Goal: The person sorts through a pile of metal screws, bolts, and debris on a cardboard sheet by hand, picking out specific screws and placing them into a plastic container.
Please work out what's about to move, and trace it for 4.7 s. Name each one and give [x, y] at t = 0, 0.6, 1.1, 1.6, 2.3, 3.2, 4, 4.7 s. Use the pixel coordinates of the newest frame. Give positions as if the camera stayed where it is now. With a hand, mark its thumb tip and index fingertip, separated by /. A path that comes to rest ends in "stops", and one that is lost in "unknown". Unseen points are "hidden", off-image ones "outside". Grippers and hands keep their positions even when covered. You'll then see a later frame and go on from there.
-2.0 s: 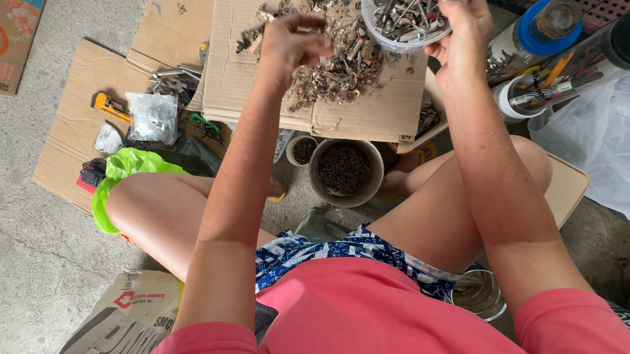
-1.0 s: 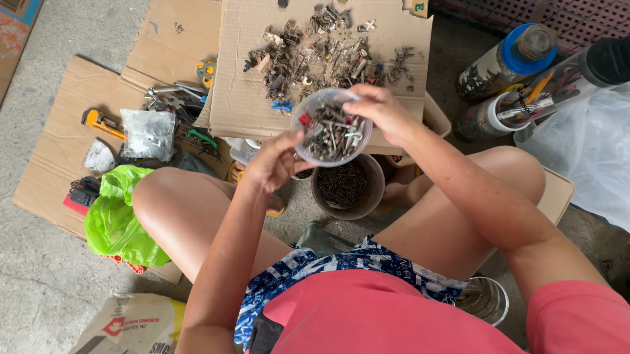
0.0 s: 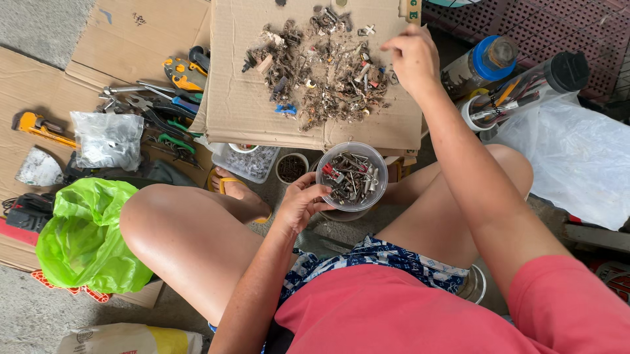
clear round plastic container of screws: [351, 177] [344, 168] [344, 165] [349, 166] [343, 164] [329, 168] [328, 167] [289, 165]
left hand: [327, 188]/[329, 176] [319, 183]/[320, 170] [322, 181]/[320, 167] [325, 181]/[324, 167] [321, 180]/[319, 167] [307, 184]/[306, 173] [305, 184]/[305, 172] [269, 186]/[270, 174]
right hand: [394, 50]/[383, 48] [364, 43]/[365, 40] [365, 54]/[364, 50] [370, 39]/[375, 32] [348, 69]/[344, 66] [373, 39]/[372, 33] [353, 43]/[351, 41] [330, 88]/[329, 83]

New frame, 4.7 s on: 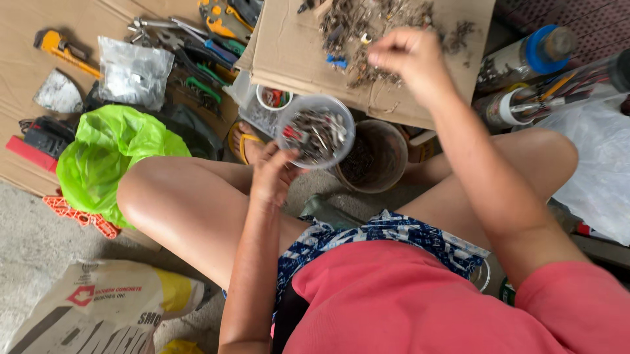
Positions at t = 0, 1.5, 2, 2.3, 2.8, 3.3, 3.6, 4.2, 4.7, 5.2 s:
clear round plastic container of screws: [315, 132] [292, 129] [292, 129] [292, 128] [292, 129] [296, 133] [310, 135] stops
left hand: [292, 151]/[293, 138] [273, 151]/[273, 144] [274, 151]/[273, 144] [274, 150]/[274, 143] [274, 151]/[275, 140] [277, 153]/[278, 140] [287, 152]/[290, 141] stops
right hand: [374, 56]/[375, 50] [384, 42]/[385, 40] [391, 47]/[394, 33] [393, 52]/[396, 38] [368, 55]/[361, 34] [412, 43]/[393, 17] [353, 24]/[355, 15] [419, 35]/[427, 31] [440, 41]/[439, 34] [414, 46]/[418, 39]

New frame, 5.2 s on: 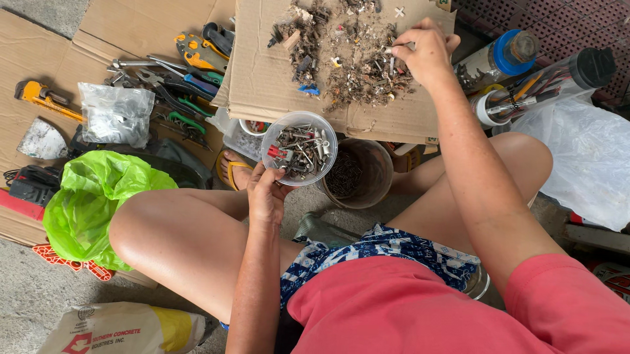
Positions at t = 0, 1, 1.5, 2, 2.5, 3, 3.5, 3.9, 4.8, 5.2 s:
clear round plastic container of screws: [299, 148] [301, 148] [302, 149] [302, 149] [303, 150] [302, 151] [322, 166] [334, 174] [332, 171] [332, 169]
small white cylindrical piece: hidden [336, 53] [334, 58] [302, 138] [294, 152] [293, 153] [315, 167] [327, 175] [324, 172] [324, 171]
left hand: [277, 170]/[279, 159] [279, 170]/[280, 159] [279, 169]/[281, 159] [280, 168]/[282, 158] [281, 170]/[282, 158] [279, 170]/[281, 160] [300, 185]/[301, 176] [315, 192]/[314, 182] stops
right hand: [392, 55]/[395, 47] [336, 51]/[332, 36] [338, 45]/[339, 36] [313, 110]/[310, 106] [395, 69]/[384, 62] [387, 74]/[367, 61] [397, 80]/[376, 70] [349, 93]/[334, 91] [343, 79]/[345, 74] [352, 68]/[353, 66]

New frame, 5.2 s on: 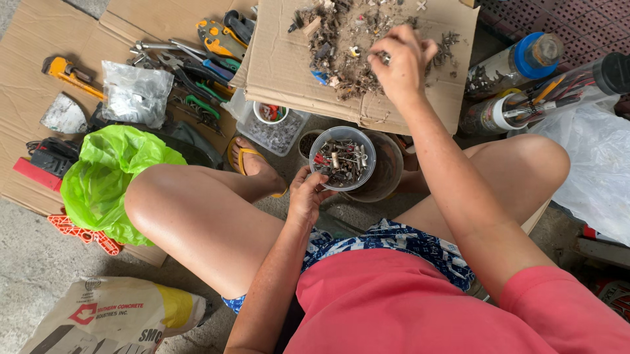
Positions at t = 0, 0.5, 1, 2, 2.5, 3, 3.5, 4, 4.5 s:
right hand: [370, 58]/[372, 56] [369, 87]/[365, 81] [331, 58]/[337, 45] [373, 101]/[370, 94] [378, 75]/[377, 66] [381, 68]/[384, 62] [384, 93]/[378, 77] [384, 107]/[372, 78] [374, 62]/[372, 53]

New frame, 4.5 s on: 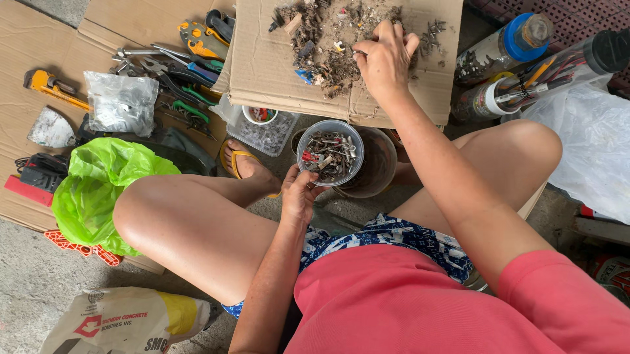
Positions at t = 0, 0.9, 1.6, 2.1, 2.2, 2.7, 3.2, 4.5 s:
clear round plastic container of screws: [330, 153] [331, 153] [330, 153] [320, 151] [309, 150] [270, 152] [275, 149] [281, 149]
left hand: [311, 174]/[311, 164] [311, 173]/[311, 164] [311, 174]/[311, 163] [304, 174]/[303, 165] [296, 176]/[294, 165] [268, 178]/[260, 169] [272, 175]/[265, 168] [275, 174]/[269, 167]
right hand: [359, 57]/[356, 48] [346, 53]/[340, 37] [359, 42]/[350, 28] [360, 52]/[357, 26] [360, 62]/[356, 39] [320, 141]/[318, 134] [351, 51]/[340, 46] [347, 45]/[349, 42]

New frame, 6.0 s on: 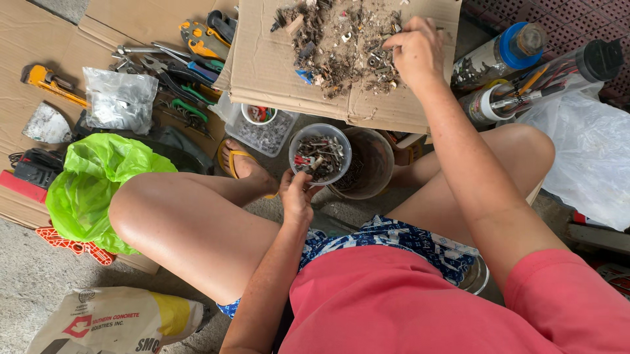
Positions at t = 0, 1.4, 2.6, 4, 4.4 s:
right hand: [395, 48]/[386, 45] [364, 95]/[358, 80] [366, 70]/[366, 65] [369, 71]/[371, 67] [379, 58]/[380, 56]

